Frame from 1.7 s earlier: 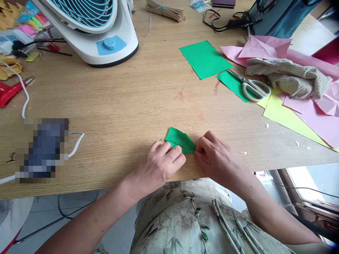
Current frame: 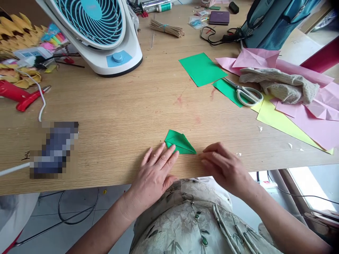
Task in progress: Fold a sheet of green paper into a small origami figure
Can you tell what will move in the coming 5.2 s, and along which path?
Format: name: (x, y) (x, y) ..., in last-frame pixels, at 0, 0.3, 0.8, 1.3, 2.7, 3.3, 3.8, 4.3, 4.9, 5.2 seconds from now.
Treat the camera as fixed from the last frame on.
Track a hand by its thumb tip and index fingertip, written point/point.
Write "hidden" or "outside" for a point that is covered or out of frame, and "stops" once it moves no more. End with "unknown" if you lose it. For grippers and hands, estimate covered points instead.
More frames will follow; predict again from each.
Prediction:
folded green origami paper: (180, 143) (178, 143) (173, 141) (172, 141) (174, 139) (176, 139) (174, 140) (167, 144) (167, 147) (167, 144)
left hand: (176, 174)/(178, 153) (168, 169)/(174, 153) (167, 167)/(173, 153) (168, 166)/(172, 153) (176, 162)/(176, 144) (176, 165)/(177, 145) (175, 155)/(176, 137) (155, 153)/(160, 159) (156, 160)/(158, 166) (166, 173)/(169, 155)
right hand: (204, 160)/(196, 154) (189, 147)/(184, 138) (186, 150)/(175, 141) (184, 151)/(173, 143) (189, 155)/(178, 149) (191, 159)/(178, 151) (193, 144)/(180, 136) (182, 141)/(175, 141) (177, 143)/(175, 132) (178, 147)/(180, 139)

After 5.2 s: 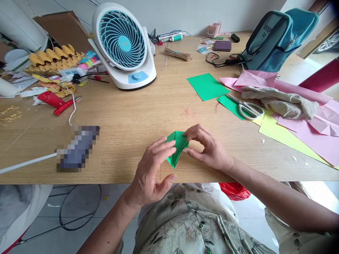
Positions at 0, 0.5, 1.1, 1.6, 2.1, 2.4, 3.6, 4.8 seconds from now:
folded green origami paper: (176, 147) (177, 145) (180, 145) (186, 143) (194, 140) (191, 139) (185, 148) (182, 147)
left hand: (175, 171)/(178, 155) (172, 154)/(173, 150) (175, 149)/(170, 151) (185, 131)/(179, 134) (187, 142)/(191, 127) (181, 139)/(190, 125) (198, 142)/(202, 141) (172, 145)/(179, 145)
right hand: (185, 151)/(187, 143) (187, 151)/(188, 144) (189, 152)/(189, 149) (199, 146)/(198, 148) (201, 139)/(205, 131) (203, 138)/(203, 129) (195, 150)/(186, 144) (193, 157)/(186, 150)

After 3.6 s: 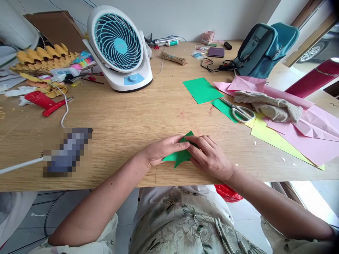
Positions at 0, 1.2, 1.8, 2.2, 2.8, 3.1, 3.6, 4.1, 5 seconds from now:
left hand: (194, 144)/(197, 143) (167, 148)/(174, 147) (167, 155)/(171, 153) (169, 156)/(168, 151) (166, 149)/(168, 153) (167, 150)/(167, 152) (164, 148)/(163, 148) (161, 147)/(160, 147) (158, 143)/(158, 146)
right hand: (191, 152)/(182, 146) (189, 159)/(182, 152) (181, 148)/(166, 140) (182, 149)/(182, 150) (182, 153)/(182, 151) (181, 150)/(189, 148) (186, 143)/(191, 146) stops

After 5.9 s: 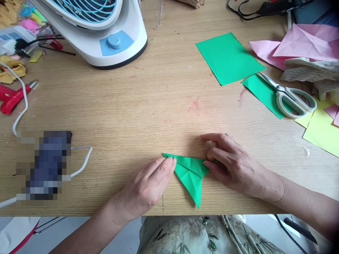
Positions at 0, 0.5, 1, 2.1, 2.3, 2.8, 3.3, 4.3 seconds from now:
folded green origami paper: (191, 174) (191, 175) (190, 175) (190, 176) (190, 176) (191, 176) (198, 173) (199, 170)
left hand: (167, 174)/(176, 162) (176, 181)/(182, 164) (172, 181)/(189, 167) (179, 185)/(198, 173) (178, 185)/(198, 172) (179, 185)/(198, 173) (191, 185)/(198, 167) (203, 193)/(206, 168)
right hand: (208, 160)/(213, 166) (210, 162)/(214, 168) (212, 167)/(217, 173) (210, 180)/(216, 183) (210, 177)/(215, 182) (214, 178)/(216, 177) (214, 203)/(207, 181) (193, 216)/(195, 173)

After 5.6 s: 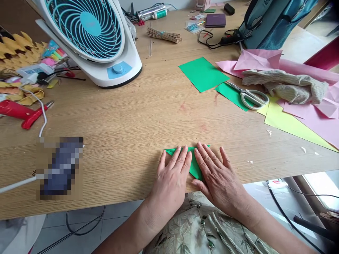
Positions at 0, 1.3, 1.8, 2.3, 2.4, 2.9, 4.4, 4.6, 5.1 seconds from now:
folded green origami paper: (191, 158) (189, 159) (188, 159) (190, 159) (190, 159) (189, 160) (191, 158) (188, 154) (182, 155)
left hand: (191, 172)/(193, 153) (182, 192)/(177, 156) (178, 183)/(167, 152) (200, 195)/(189, 155) (198, 195)/(185, 154) (194, 190)/(180, 151) (192, 180)/(181, 150) (187, 173)/(178, 147) (168, 154)/(179, 146)
right hand: (191, 181)/(194, 151) (190, 184)/(194, 151) (191, 183)/(194, 151) (192, 184)/(195, 154) (192, 184)/(195, 154) (192, 184)/(194, 153) (198, 185)/(200, 154) (197, 174)/(193, 155) (203, 162)/(199, 162)

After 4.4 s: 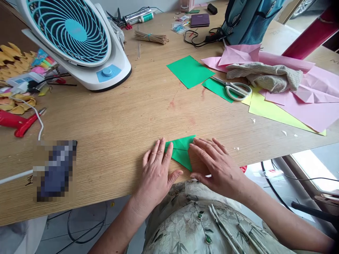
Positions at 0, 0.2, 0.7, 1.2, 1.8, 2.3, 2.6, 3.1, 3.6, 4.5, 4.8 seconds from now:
folded green origami paper: (181, 150) (178, 147) (172, 148) (185, 149) (185, 148) (187, 151) stops
left hand: (183, 171)/(172, 144) (178, 164)/(169, 142) (157, 148)/(168, 139) (180, 151)/(173, 119) (176, 145)/(180, 143) (178, 139)/(183, 139) (179, 145)/(185, 144) (193, 161)/(192, 146) (189, 159)/(188, 150) (182, 156)/(190, 156) (181, 159)/(187, 160)
right hand: (189, 174)/(189, 146) (187, 164)/(183, 148) (192, 153)/(188, 153) (189, 142)/(185, 130) (190, 140)/(190, 139) (195, 143)/(186, 140) (200, 153)/(189, 151) (209, 154)/(200, 155) (193, 145)/(188, 145) stops

